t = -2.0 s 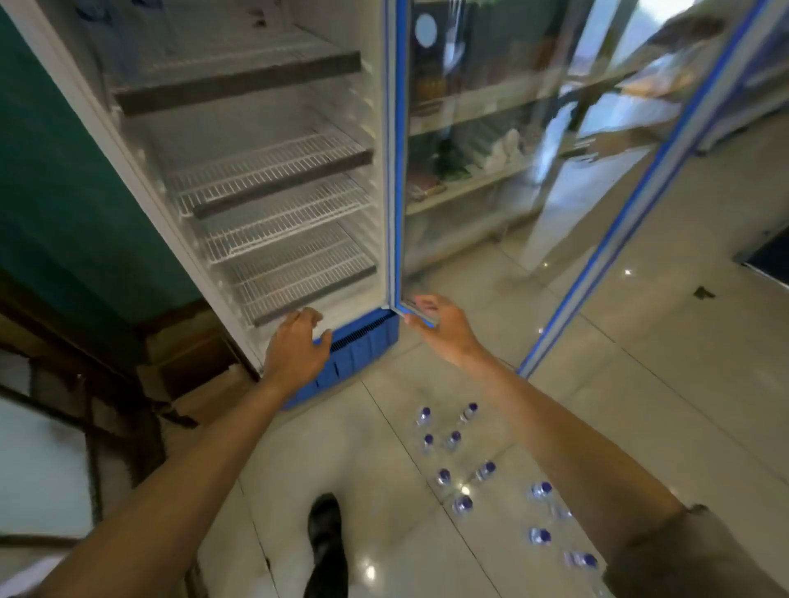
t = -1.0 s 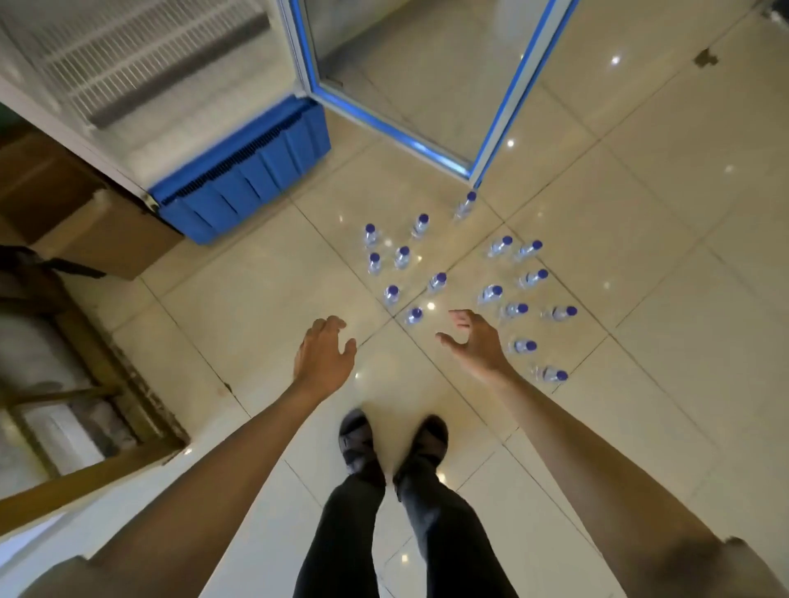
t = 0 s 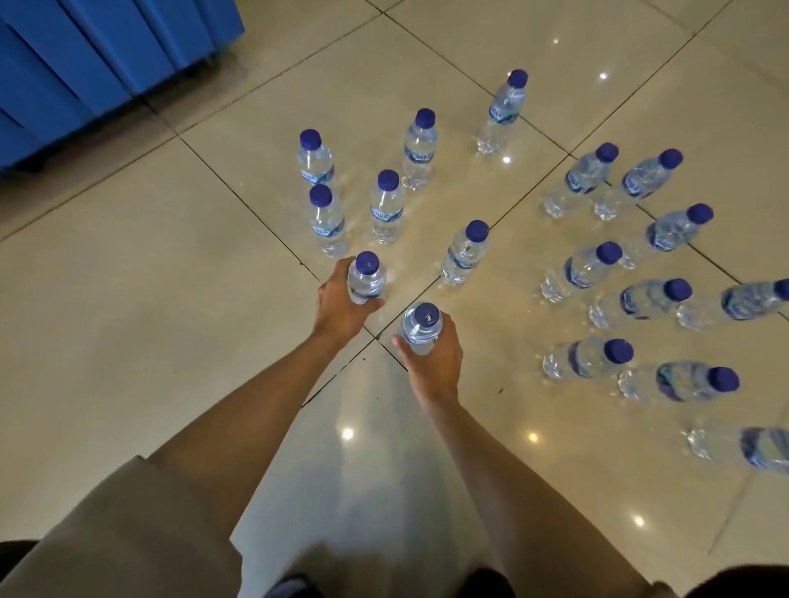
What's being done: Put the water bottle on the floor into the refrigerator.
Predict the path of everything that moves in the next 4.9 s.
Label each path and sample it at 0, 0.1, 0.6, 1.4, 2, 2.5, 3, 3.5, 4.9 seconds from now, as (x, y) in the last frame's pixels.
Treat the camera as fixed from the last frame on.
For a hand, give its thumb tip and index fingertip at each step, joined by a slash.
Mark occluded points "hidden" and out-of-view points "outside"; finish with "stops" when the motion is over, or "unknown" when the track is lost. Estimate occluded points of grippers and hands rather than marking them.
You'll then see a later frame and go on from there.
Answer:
small clear water bottle with blue cap: (365, 279) (365, 278) (252, 123) hidden hidden hidden hidden hidden hidden
small clear water bottle with blue cap: (422, 328) (422, 327) (457, 165) hidden hidden hidden hidden hidden hidden
left hand: (385, 302)/(360, 264) (385, 300)/(365, 270) (301, 169)/(258, 112) unknown
right hand: (391, 339)/(422, 317) (396, 338)/(422, 321) (398, 248)/(437, 216) unknown

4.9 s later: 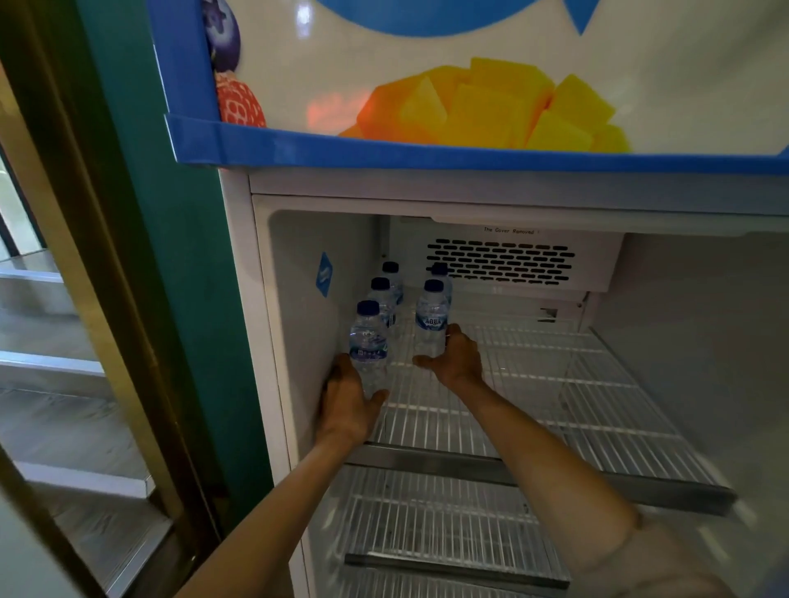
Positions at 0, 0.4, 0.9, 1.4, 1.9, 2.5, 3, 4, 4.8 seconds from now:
small clear water bottle with blue cap: (369, 346) (368, 348) (364, 350) (364, 350) (363, 350) (361, 352) (359, 352) (355, 396) (355, 396)
left hand: (386, 389)/(357, 359) (386, 390)/(353, 361) (378, 393)/(351, 378) (375, 409)/(362, 411) (378, 414)/(366, 424) (377, 416)/(368, 422) (376, 416)/(368, 426) (398, 563)/(384, 526) unknown
right hand: (409, 360)/(438, 337) (419, 343)/(447, 319) (374, 356)/(382, 332) (355, 378)/(376, 350) (351, 386)/(367, 355) (353, 391)/(367, 357) (355, 393)/(368, 365) (507, 511)/(529, 469) unknown

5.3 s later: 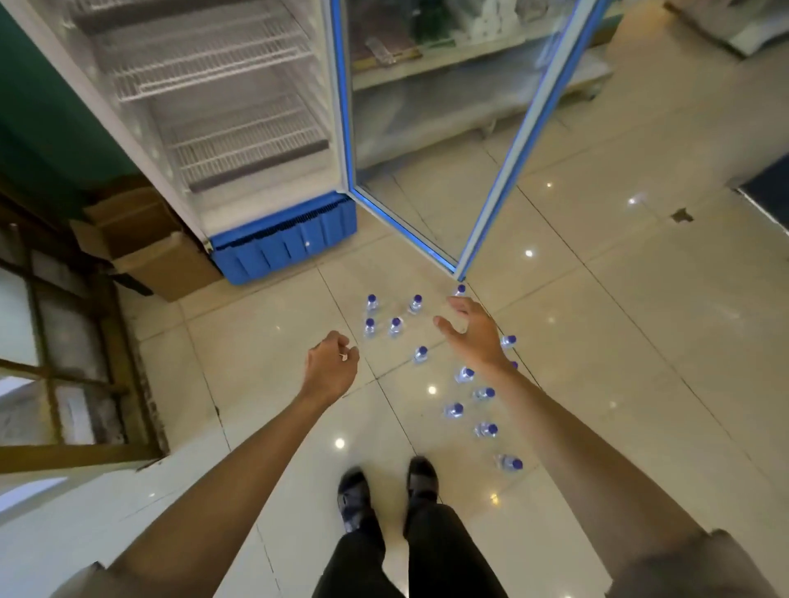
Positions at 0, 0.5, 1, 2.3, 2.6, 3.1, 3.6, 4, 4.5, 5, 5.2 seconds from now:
small clear water bottle with blue cap: (454, 411) (454, 411) (454, 411) (457, 415) (472, 410) (456, 336) (257, 72) outside outside outside outside
small clear water bottle with blue cap: (486, 430) (486, 430) (486, 430) (497, 429) (535, 421) (561, 323) (433, 33) outside outside outside outside
left hand: (353, 348)/(348, 343) (471, 417)/(462, 404) (476, 437)/(466, 418) (466, 425)/(456, 410) (487, 424)/(470, 400) (495, 361)/(454, 328) (328, 116)/(250, 75) outside outside outside outside
right hand: (436, 320)/(447, 302) (538, 402)/(542, 384) (511, 439)/(520, 424) (484, 431)/(495, 427) (516, 428)/(528, 419) (525, 345)/(545, 329) (386, 62)/(428, 17) outside outside outside outside

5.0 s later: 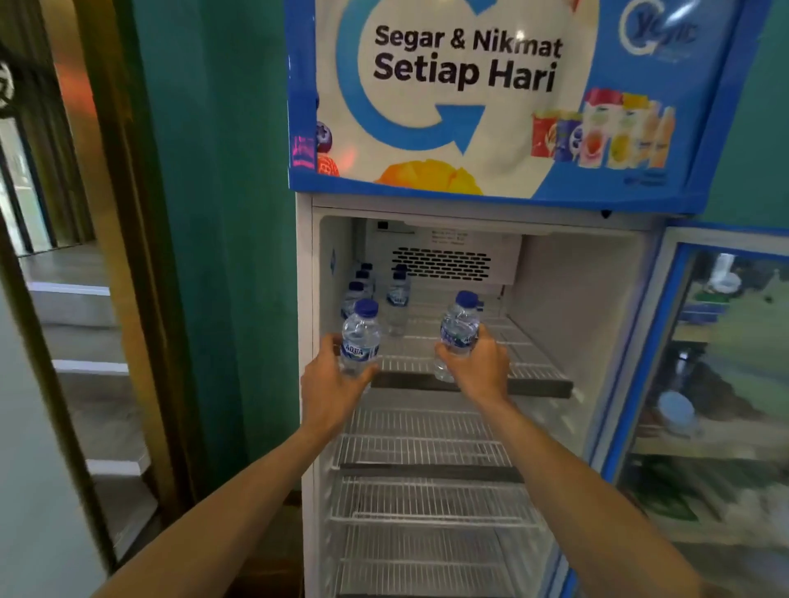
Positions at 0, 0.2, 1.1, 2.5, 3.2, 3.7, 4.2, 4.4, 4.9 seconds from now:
small clear water bottle with blue cap: (360, 340) (372, 321) (352, 324) stops
small clear water bottle with blue cap: (457, 334) (446, 314) (404, 321) (391, 319) (397, 318) stops
left hand: (381, 364)/(351, 339) (391, 341)/(363, 321) (369, 338)/(346, 329) (367, 343)/(342, 337) (367, 342)/(343, 338) (363, 356)/(343, 348) (350, 388)/(343, 375) (348, 402)/(344, 399) (338, 395)/(330, 396)
right hand: (437, 343)/(459, 331) (428, 325)/(444, 314) (391, 349)/(408, 326) (378, 344)/(400, 326) (379, 345)/(404, 329) (397, 306)/(403, 300) (344, 329)/(353, 319) (343, 343)/(354, 320) (342, 347)/(354, 325)

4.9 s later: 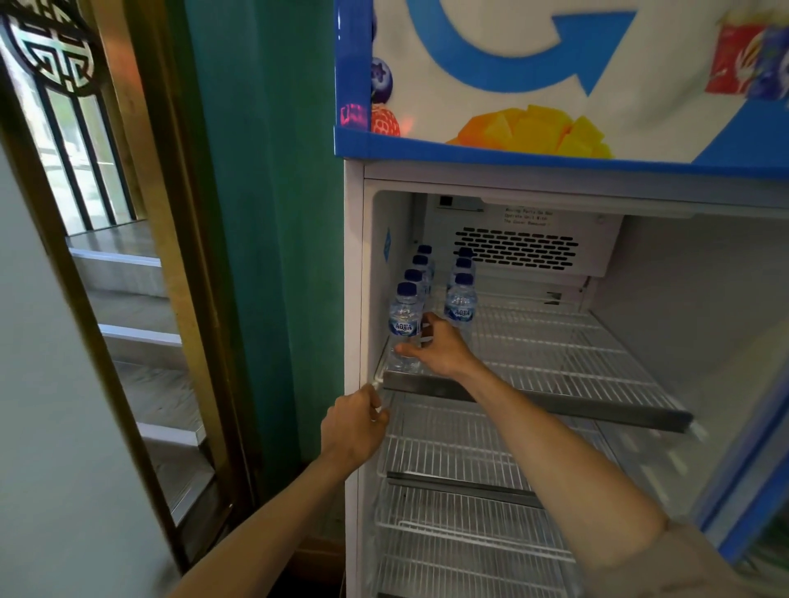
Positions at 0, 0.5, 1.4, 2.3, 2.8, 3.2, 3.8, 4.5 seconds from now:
left hand: (387, 404)/(378, 403) (379, 409)/(372, 409) (392, 409)/(384, 409) outside unknown
right hand: (394, 348)/(408, 320) (394, 346)/(406, 321) (404, 354)/(423, 327) outside unknown

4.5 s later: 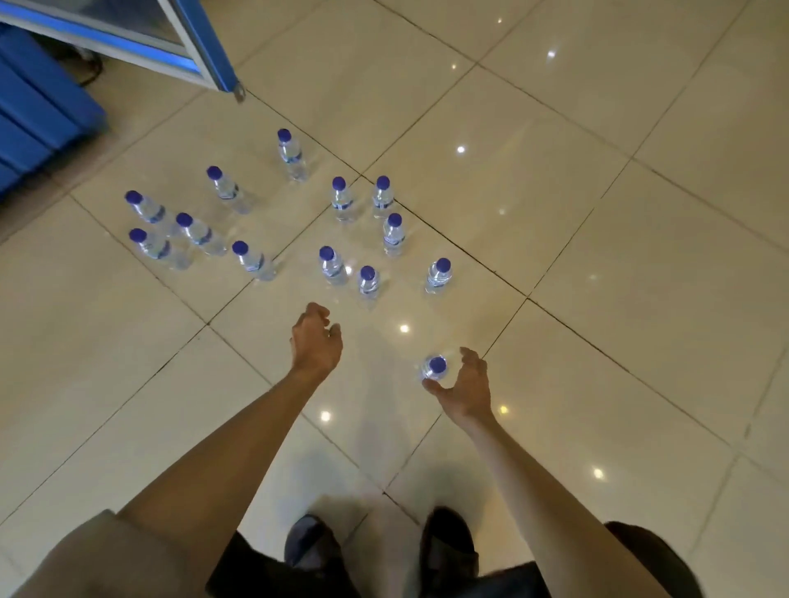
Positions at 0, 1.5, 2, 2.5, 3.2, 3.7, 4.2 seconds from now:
small clear water bottle with blue cap: (369, 284) (352, 314) outside hidden hidden hidden hidden
small clear water bottle with blue cap: (434, 369) (420, 338) outside hidden hidden hidden hidden
left hand: (335, 327)/(325, 318) (371, 324)/(352, 302) outside unknown
right hand: (422, 386)/(459, 353) (401, 349)/(423, 337) (43, 31)/outside unknown

